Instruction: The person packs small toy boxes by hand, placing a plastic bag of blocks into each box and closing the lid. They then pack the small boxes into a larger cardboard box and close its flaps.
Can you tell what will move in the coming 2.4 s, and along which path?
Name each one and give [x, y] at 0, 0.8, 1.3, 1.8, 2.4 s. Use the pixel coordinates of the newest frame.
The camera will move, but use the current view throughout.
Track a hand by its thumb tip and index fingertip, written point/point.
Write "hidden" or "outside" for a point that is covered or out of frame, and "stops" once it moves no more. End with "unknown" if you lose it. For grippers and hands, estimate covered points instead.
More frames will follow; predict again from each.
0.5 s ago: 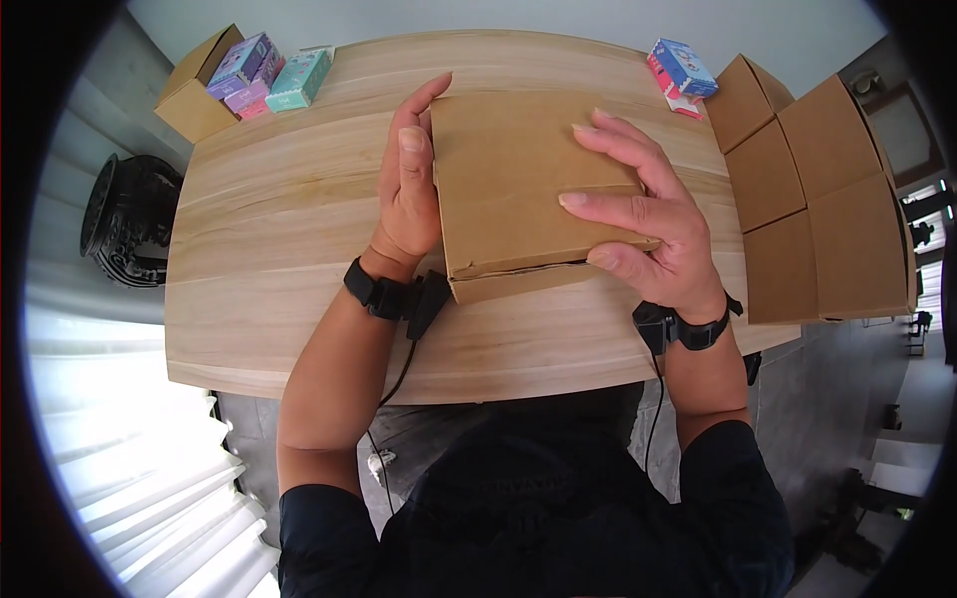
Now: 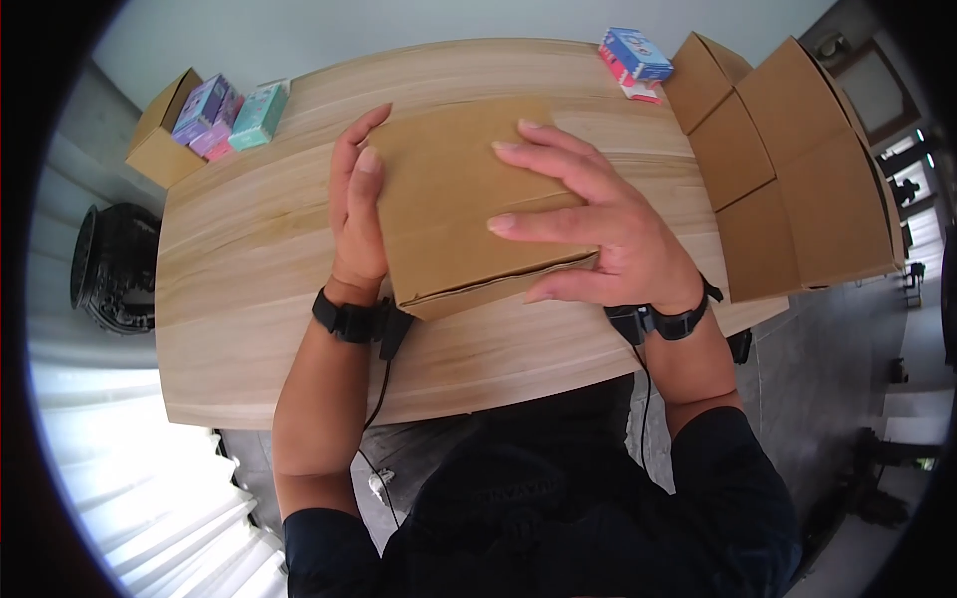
closed brown cardboard box: [476, 206] [478, 148] [489, 133] [519, 137] [524, 67]
left hand: [364, 154]/[393, 113] [360, 134]/[383, 117] [363, 133]/[398, 104] [353, 116]/[415, 95] [425, 3]/[472, 10]
right hand: [535, 298]/[504, 226] [539, 178]/[556, 101] [588, 169]/[542, 109] [645, 150]/[572, 90] [676, 115]/[621, 98]

